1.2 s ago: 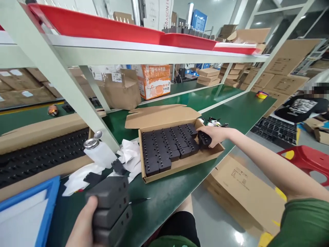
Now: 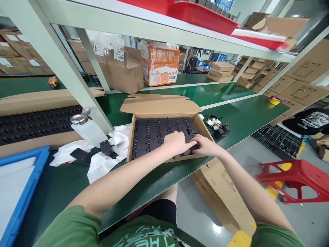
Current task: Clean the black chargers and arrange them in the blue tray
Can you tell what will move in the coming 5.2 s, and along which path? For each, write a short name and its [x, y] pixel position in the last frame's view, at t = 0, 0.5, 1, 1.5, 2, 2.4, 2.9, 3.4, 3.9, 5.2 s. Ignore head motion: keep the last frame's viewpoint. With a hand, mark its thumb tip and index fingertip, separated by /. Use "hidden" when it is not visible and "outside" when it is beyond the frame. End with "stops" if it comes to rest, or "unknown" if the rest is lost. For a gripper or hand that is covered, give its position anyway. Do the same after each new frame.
stack of three black chargers: [183, 150] [171, 149] [162, 152] [165, 150] [165, 149] [166, 150] [169, 149] [166, 150] stops
stack of three black chargers: [194, 146] [186, 149] [180, 152] [178, 152] [180, 147] [186, 150] [187, 148] [177, 148] [179, 146] [181, 146]
left hand: [191, 141]/[181, 138] [182, 145]/[173, 146] [161, 155]/[168, 155] [175, 145]/[169, 147] [172, 152]/[165, 152] [167, 153]/[163, 149] [172, 154]/[170, 148] [167, 152]/[163, 154] [167, 150]/[167, 150] [167, 153]/[171, 149]
right hand: [190, 149]/[191, 145] [181, 154]/[182, 152] [185, 152]/[179, 152] [174, 154]/[174, 150] [176, 152]/[175, 148] [194, 151]/[198, 146] [189, 147]/[190, 147] [174, 155]/[173, 154] [181, 150]/[180, 154] [180, 150]/[176, 152]

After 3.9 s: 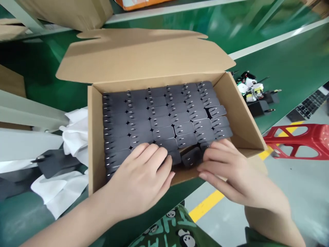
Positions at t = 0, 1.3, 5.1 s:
stack of three black chargers: [170, 156] [160, 164] [160, 162]
left hand: [172, 170]/[171, 160] [171, 167]/[179, 156] [170, 166]/[169, 156]
right hand: [200, 169]/[197, 171] [198, 165]/[189, 161] unknown

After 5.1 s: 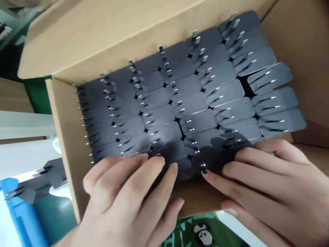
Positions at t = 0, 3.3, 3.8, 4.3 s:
stack of three black chargers: [170, 163] [181, 141] hidden hidden

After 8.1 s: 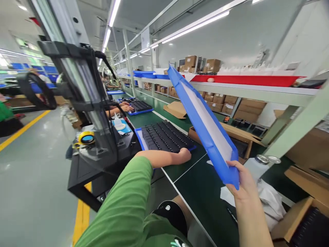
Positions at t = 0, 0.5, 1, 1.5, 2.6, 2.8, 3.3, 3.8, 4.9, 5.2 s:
empty blue tray with white liner: [205, 125] [177, 121] [150, 122] [146, 121] [146, 121] [146, 121] [146, 121] [146, 121] hidden hidden
blue tray full of black chargers: [164, 139] [168, 144] [171, 150] [174, 155] [175, 146] stops
row of six black chargers: hidden hidden hidden [171, 158] [171, 158] [175, 152] [173, 152] [198, 172] [215, 198] [215, 202]
right hand: [224, 162]/[224, 159] [185, 124]/[183, 127] [147, 116]/[148, 119] [181, 151]/[185, 146] [181, 164]/[190, 158] [172, 162]/[183, 156] [171, 161]/[179, 156] [196, 184]/[207, 176] [218, 219]/[243, 213] [215, 225]/[228, 214]

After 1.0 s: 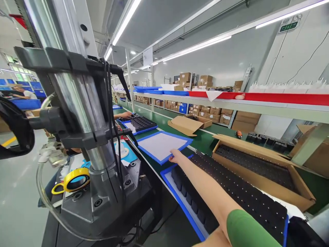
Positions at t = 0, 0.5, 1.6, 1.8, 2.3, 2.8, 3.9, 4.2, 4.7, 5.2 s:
blue tray full of black chargers: [200, 188] [208, 199] [203, 180] stops
row of six black chargers: hidden [241, 232] [241, 232] [231, 207] [224, 205] outside outside outside outside outside
right hand: [168, 143]/[168, 146] [253, 214]/[250, 200] [249, 234]/[252, 214] [223, 222]/[235, 207] [220, 220]/[230, 208] outside outside outside outside unknown

